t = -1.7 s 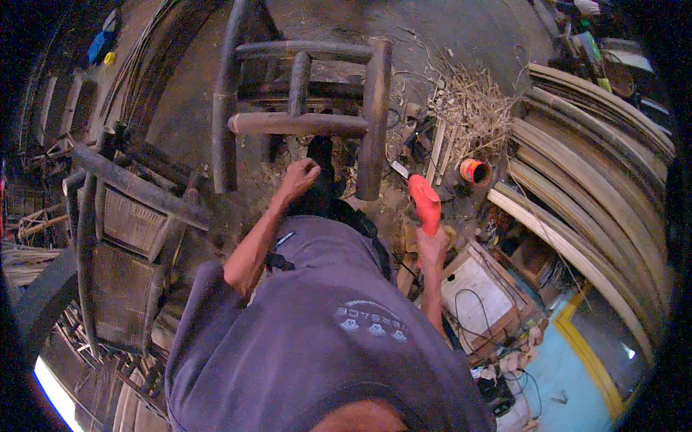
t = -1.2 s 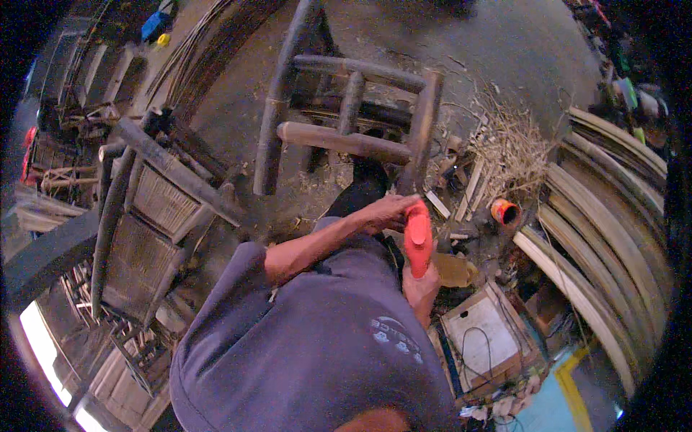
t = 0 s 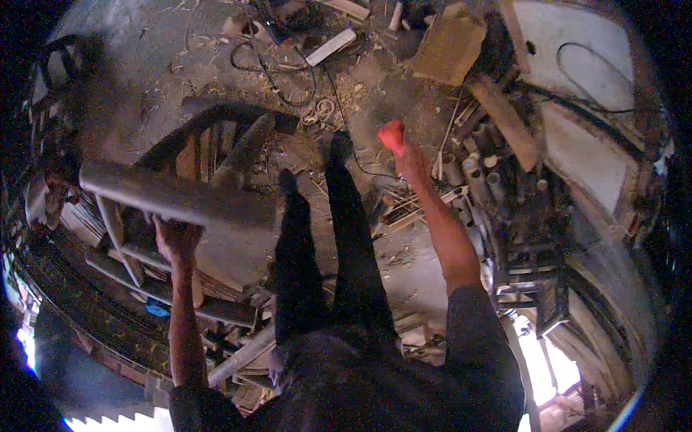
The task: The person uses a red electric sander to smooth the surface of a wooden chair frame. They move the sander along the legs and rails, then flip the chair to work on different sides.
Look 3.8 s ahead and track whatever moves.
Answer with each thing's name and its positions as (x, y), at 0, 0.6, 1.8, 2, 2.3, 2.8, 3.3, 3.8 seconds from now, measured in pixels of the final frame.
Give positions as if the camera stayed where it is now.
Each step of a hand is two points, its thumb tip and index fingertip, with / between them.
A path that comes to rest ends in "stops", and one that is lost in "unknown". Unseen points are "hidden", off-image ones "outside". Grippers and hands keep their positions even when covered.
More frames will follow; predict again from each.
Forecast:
red electric drill: (393, 137) (359, 112) (334, 129) stops
wooden mallet: hidden (397, 139) (431, 156) (443, 77) (298, 102) (333, 110) (303, 132) (310, 168)
left hand: (165, 218)/(172, 203) (173, 227)/(148, 216) (204, 205)/(171, 196) (201, 202)/(176, 190) (204, 193)/(181, 184) (216, 210)/(186, 206) (212, 215)/(180, 210) (214, 213)/(186, 207)
right hand: (396, 154)/(408, 128) (358, 136)/(365, 120) (406, 175)/(439, 175) (405, 119)/(455, 113) (324, 171)/(362, 107) (348, 155)/(354, 89) (320, 177)/(314, 117) (326, 185)/(291, 134)

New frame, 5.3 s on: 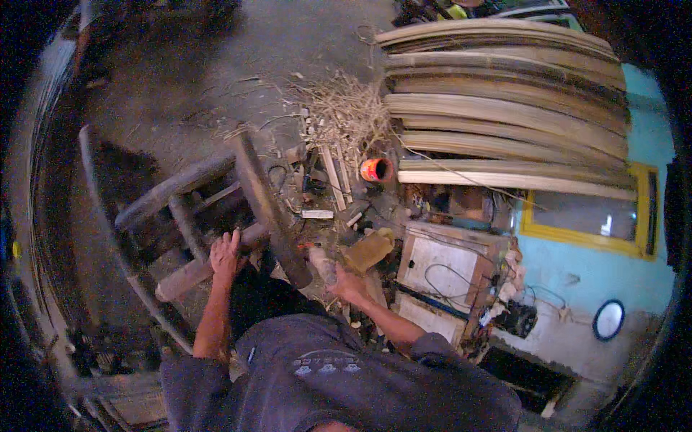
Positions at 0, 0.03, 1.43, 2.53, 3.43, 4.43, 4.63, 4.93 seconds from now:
wooden mallet: (323, 265) (327, 261) (126, 329) (146, 332) (131, 319) (130, 255) (175, 243) (255, 164)
bamboo chair frame: (188, 227) (192, 224) (203, 224) (211, 225) (207, 226) (182, 226) stops
left hand: (243, 255)/(236, 230) (242, 254)/(237, 229) (142, 326)/(146, 325) (168, 338)/(167, 336) (152, 323)/(151, 322) (154, 272)/(149, 267) (176, 275)/(171, 262) (190, 321)/(164, 318)
right hand: (327, 288)/(342, 262) (327, 284)/(345, 259) (261, 188)/(288, 165) (269, 191)/(296, 167) (265, 192)/(292, 169) (178, 284)/(180, 254) (191, 284)/(207, 250) (264, 198)/(285, 171)

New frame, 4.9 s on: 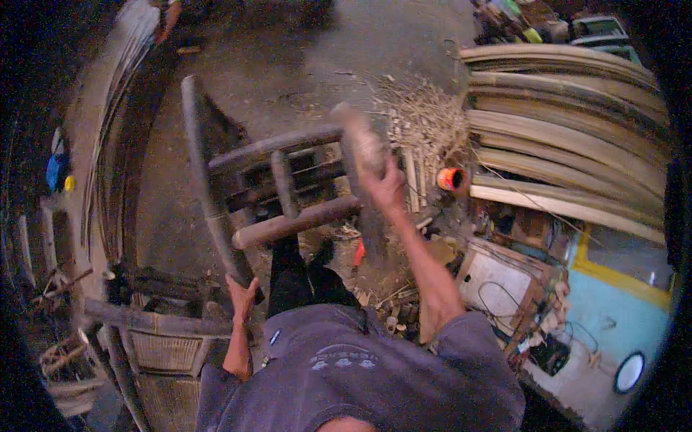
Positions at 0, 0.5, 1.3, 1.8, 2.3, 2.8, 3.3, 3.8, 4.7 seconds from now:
red electric drill: (359, 252) (359, 252) (359, 252) (359, 252) (359, 252) (359, 252) (359, 252) (359, 252) (381, 241)
wooden mallet: (362, 140) (365, 109) (352, 198) (413, 242) (393, 246) (407, 256) (368, 296) (385, 271) hidden
bamboo chair frame: (284, 185) (288, 184) (283, 183) (297, 176) (284, 178) (292, 184) stops
right hand: (367, 171)/(387, 153) (367, 133)/(382, 116) (361, 232)/(377, 207) (400, 266)/(427, 256) (387, 269)/(411, 253) (393, 272)/(416, 269) (356, 302)/(370, 307) (364, 276)/(377, 278) (371, 255)/(377, 257)

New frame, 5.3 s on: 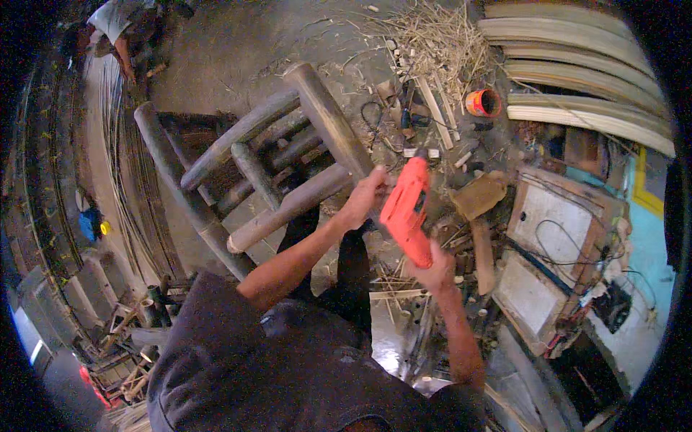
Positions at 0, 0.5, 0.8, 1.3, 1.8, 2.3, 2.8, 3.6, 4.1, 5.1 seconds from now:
red electric drill: (408, 211) (353, 260) (368, 260) (375, 245) (376, 240) (385, 225) (382, 211) (392, 200) (352, 130) (326, 114)
left hand: (384, 175)/(396, 182) (360, 226)/(368, 237) (375, 222)/(382, 233) (380, 209)/(382, 219) (382, 204)/(383, 214) (383, 186)/(389, 201) (375, 174)/(383, 185) (379, 151)/(392, 168) (329, 87)/(345, 100) (309, 80)/(331, 97)
right hand: (408, 259)/(423, 245) (347, 308)/(375, 278) (365, 304)/(386, 271) (371, 290)/(387, 264) (373, 287)/(389, 261) (387, 266)/(398, 247) (387, 245)/(397, 233) (396, 261)/(402, 241) (362, 176)/(372, 167) (340, 154)/(350, 140)

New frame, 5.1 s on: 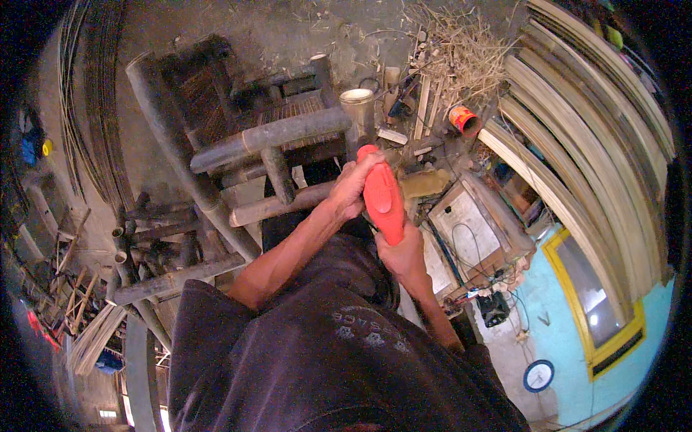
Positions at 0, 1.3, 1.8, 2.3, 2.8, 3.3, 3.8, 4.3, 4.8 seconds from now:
red electric drill: (381, 193) (381, 169) (355, 211) (222, 238) (209, 232) (215, 233) (209, 234) (197, 246) (191, 243)
left hand: (381, 155)/(385, 165) (372, 128)/(377, 135) (338, 172)/(353, 175) (195, 213)/(213, 204) (185, 206)/(203, 198) (190, 206)/(211, 202) (186, 206)/(205, 201) (179, 214)/(200, 212) (177, 212)/(196, 208)
right hand: (382, 235)/(388, 218) (386, 203)/(388, 186) (368, 251)/(368, 224) (249, 267)/(233, 223) (231, 262)/(215, 217) (237, 268)/(225, 218) (229, 265)/(217, 218) (221, 282)/(204, 230) (214, 273)/(197, 224)

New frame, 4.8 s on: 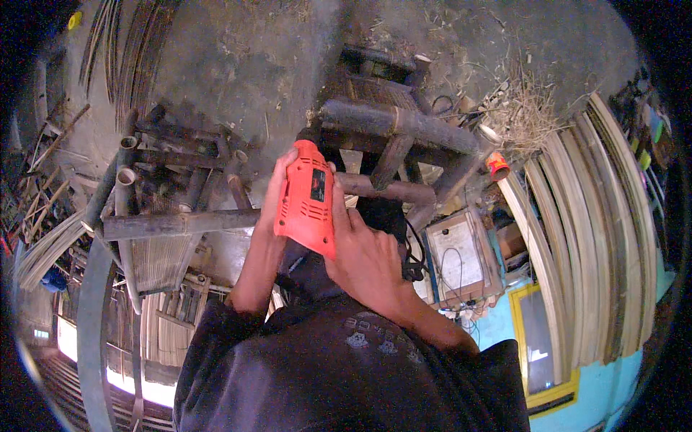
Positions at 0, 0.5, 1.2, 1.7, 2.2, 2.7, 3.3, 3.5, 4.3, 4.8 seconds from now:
red electric drill: (307, 197) (317, 167) (346, 249) (344, 251) (337, 245) (333, 243) (326, 243) (327, 240) (318, 240) (349, 275)
left hand: (290, 148)/(318, 154) (297, 130)/(316, 127) (323, 220)/(344, 219) (322, 231)/(340, 227) (315, 226)/(334, 219) (310, 220)/(329, 216) (304, 216)/(324, 215) (304, 210)/(321, 208) (294, 216)/(310, 209) (337, 244)/(349, 238)
right hand: (335, 244)/(346, 181) (340, 207)/(351, 152) (367, 285)/(365, 242) (363, 277)/(360, 242) (354, 269)/(353, 237) (349, 267)/(345, 237) (340, 270)/(340, 238) (342, 267)/(341, 234) (338, 265)/(335, 228) (356, 309)/(372, 275)

